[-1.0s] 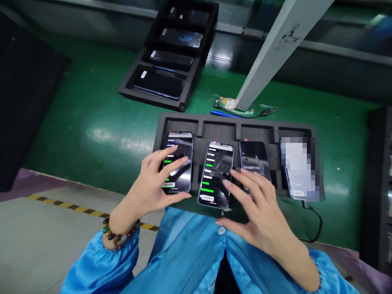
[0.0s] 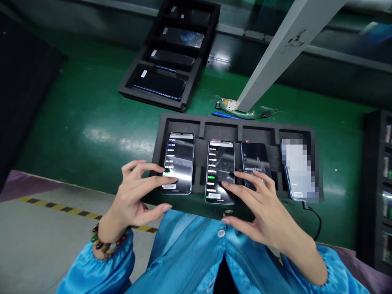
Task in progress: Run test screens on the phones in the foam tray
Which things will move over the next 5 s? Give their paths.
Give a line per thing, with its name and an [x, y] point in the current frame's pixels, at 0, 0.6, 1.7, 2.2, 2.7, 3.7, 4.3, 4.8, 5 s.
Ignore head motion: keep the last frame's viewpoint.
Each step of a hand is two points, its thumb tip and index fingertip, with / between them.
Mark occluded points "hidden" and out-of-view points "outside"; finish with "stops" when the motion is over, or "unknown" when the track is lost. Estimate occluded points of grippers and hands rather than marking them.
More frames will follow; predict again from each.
short black adapter cable: [247, 116] [247, 116] [247, 116] [232, 92] [283, 283] [231, 215] stops
left hand: [168, 200]/[174, 180] [169, 181]/[169, 160] [165, 177]/[165, 155] [146, 174]/[145, 151] [220, 147]/[220, 139] [238, 161]/[235, 149] [266, 217]/[280, 208] [260, 189]/[282, 181] [260, 185]/[277, 177]
right hand: [223, 218]/[223, 186] [224, 189]/[226, 159] [245, 146]/[240, 134] [231, 95]/[236, 96] [262, 285]/[252, 264] [292, 225]/[291, 214] [335, 216]/[331, 203] [332, 204]/[328, 190] [322, 194]/[319, 177]

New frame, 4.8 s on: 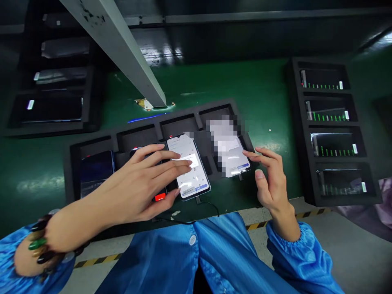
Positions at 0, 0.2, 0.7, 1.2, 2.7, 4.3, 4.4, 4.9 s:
smartphone: [97, 174] [97, 174] [97, 174] [97, 174] [73, 205] [84, 187] stops
short black adapter cable: [241, 177] [241, 177] [241, 177] [248, 183] [122, 223] [123, 227] stops
left hand: [175, 188]/[194, 171] [178, 183]/[195, 167] [169, 173]/[187, 156] [79, 156]/[85, 136] [73, 158]/[99, 158] [77, 137]/[99, 138] [72, 137]/[97, 138] [76, 150]/[94, 138]
right hand: [256, 171]/[249, 159] [247, 165]/[241, 150] [250, 178]/[256, 175] [236, 180]/[240, 178] [113, 234]/[132, 230] [167, 235]/[153, 231] [167, 220]/[152, 216] [183, 200]/[171, 199]

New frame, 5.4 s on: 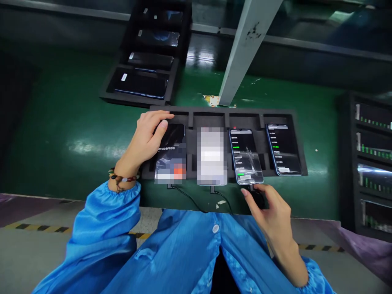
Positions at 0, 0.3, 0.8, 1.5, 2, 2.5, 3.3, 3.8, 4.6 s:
short black adapter cable: [257, 196] [257, 195] [359, 226] [248, 95] [233, 112] stops
left hand: [166, 123]/[174, 118] [166, 122]/[173, 119] [165, 122]/[173, 119] [171, 129]/[168, 112] [169, 164]/[159, 133] [173, 174]/[162, 142] [172, 169]/[182, 161] [144, 156]/[146, 153] unknown
right hand: [246, 193]/[252, 190] [246, 188]/[247, 193] [367, 208]/[335, 193] [252, 99]/[251, 102] [266, 122]/[263, 108] [317, 154]/[308, 135] [258, 180]/[246, 167] unknown

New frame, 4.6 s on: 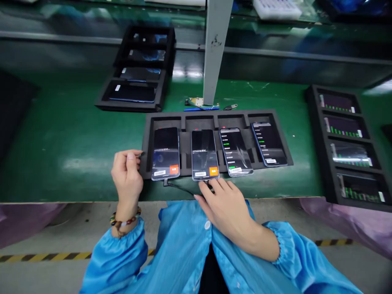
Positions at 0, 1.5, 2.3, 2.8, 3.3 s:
short black adapter cable: [209, 186] [199, 189] [202, 191] [221, 211] [316, 158]
short black adapter cable: [181, 188] [181, 191] [191, 198] [212, 212] [320, 170]
right hand: [198, 194]/[201, 184] [198, 188]/[204, 191] [203, 182]/[204, 191] [218, 228]/[213, 202] [326, 172]/[313, 141]

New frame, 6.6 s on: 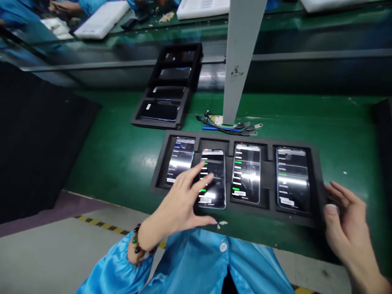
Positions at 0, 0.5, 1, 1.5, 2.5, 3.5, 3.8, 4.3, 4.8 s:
black foam tray: [230, 175] [231, 171] [233, 167] stops
smartphone: [212, 178] [213, 172] [216, 163] stops
left hand: [216, 212]/[210, 167] [216, 208]/[207, 157] [171, 158]/[156, 137] [177, 165]/[179, 163] [170, 165]/[170, 154] [166, 164]/[164, 153] [169, 167]/[167, 158] [169, 166]/[168, 159] [171, 169]/[173, 163]

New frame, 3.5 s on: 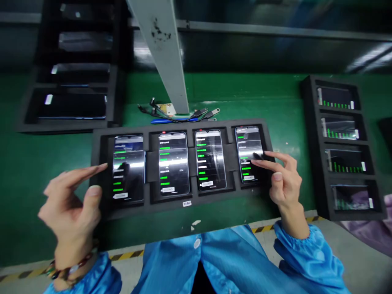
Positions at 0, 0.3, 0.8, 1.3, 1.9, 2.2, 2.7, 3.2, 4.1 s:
left hand: [100, 186]/[94, 171] [106, 189]/[100, 177] [106, 188]/[104, 177] [110, 190]/[111, 182] [97, 191]/[116, 181] [93, 194]/[114, 178] [95, 199]/[109, 185] [187, 162]/[196, 142] [196, 185]/[206, 172]
right hand: [270, 174]/[252, 163] [232, 173]/[219, 161] [230, 179]/[215, 173] [191, 177]/[177, 164] [194, 185]/[176, 180] [193, 184]/[176, 179] [255, 148]/[245, 137] [252, 140]/[240, 129] [261, 175]/[244, 164]

